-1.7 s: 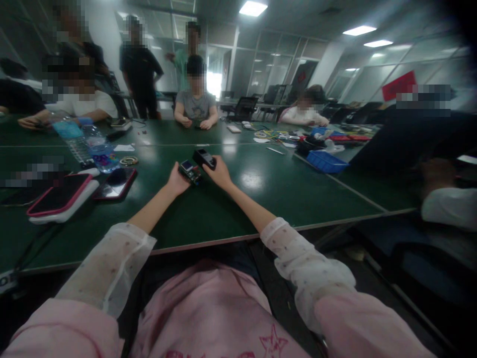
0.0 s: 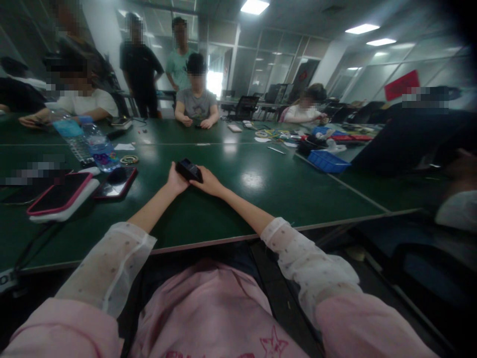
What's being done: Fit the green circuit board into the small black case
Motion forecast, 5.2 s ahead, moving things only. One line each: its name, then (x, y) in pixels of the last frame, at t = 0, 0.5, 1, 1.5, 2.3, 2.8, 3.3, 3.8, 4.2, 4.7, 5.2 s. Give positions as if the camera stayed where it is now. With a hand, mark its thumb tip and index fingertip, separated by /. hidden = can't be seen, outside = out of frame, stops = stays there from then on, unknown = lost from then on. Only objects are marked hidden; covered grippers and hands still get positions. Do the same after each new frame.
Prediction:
small black case: (189, 170) (189, 170) (190, 170) (191, 168) (193, 165) (197, 160) (207, 165) stops
right hand: (190, 182)/(193, 167) (190, 181)/(194, 167) (191, 180)/(194, 168) (191, 179)/(195, 168) (193, 176)/(198, 165) (196, 170)/(202, 160) (207, 171)/(213, 162) stops

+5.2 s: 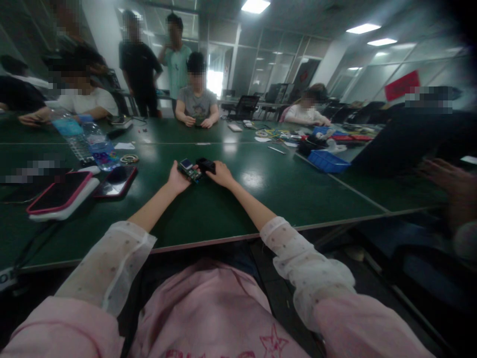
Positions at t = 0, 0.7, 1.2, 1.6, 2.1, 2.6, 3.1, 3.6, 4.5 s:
small black case: (206, 166) (207, 166) (207, 166) (207, 166) (207, 167) (207, 167) (207, 166) (205, 157) (196, 161)
right hand: (207, 172)/(211, 163) (208, 172)/(211, 163) (208, 172)/(212, 163) (207, 172)/(212, 163) (207, 172)/(212, 163) (208, 172)/(212, 163) (207, 172)/(210, 164) (206, 162)/(212, 154) (196, 166)/(203, 158)

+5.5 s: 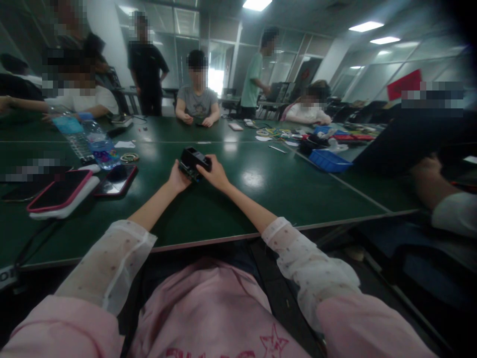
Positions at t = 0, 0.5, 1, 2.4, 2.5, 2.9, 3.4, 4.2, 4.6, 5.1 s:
small black case: (197, 160) (196, 161) (194, 163) (191, 168) stops
right hand: (196, 166)/(203, 157) (196, 167)/(203, 158) (195, 169)/(201, 160) (190, 174)/(194, 170) stops

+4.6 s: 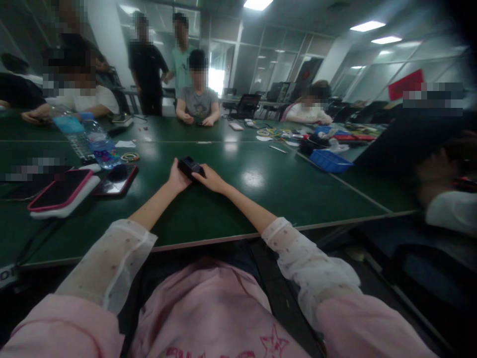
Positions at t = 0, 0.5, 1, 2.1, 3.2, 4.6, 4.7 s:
small black case: (192, 167) (191, 167) (199, 157) (203, 156) (202, 156) (205, 155) (206, 155)
right hand: (191, 174)/(195, 168) (192, 174)/(196, 168) (200, 161)/(204, 158) (204, 159)/(208, 158) (203, 161)/(207, 159) (205, 160)/(210, 156) (207, 160)/(211, 155)

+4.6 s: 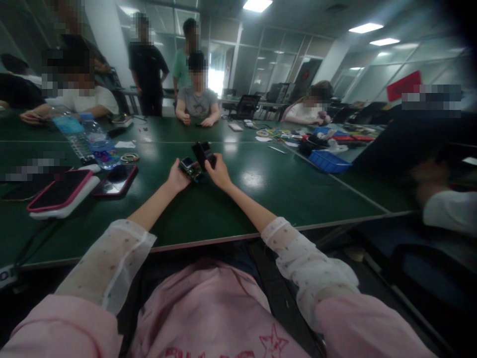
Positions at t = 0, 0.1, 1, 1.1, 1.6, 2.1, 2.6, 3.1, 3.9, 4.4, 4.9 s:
small black case: (204, 155) (206, 155) (205, 160) (207, 158) (200, 155) (188, 168) (189, 168) (192, 168) (192, 166) (200, 160) (216, 154)
right hand: (205, 161)/(210, 156) (206, 160)/(211, 156) (205, 169)/(211, 162) (206, 166)/(212, 160) (201, 163)/(206, 152) (191, 179)/(191, 162) (193, 178)/(193, 162) (191, 177)/(195, 165) (192, 174)/(196, 164) (198, 166)/(204, 156) (215, 159)/(222, 147)

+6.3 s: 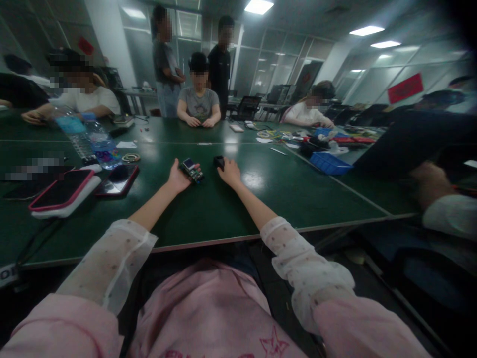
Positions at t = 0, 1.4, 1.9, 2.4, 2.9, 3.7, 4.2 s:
small black case: (220, 162) (198, 159) (189, 170) stops
right hand: (219, 168)/(224, 158) (199, 166)/(202, 151) (192, 183)/(191, 161) (192, 183)/(191, 161) (191, 181)/(192, 161) (193, 179)/(193, 161) (192, 176)/(195, 159)

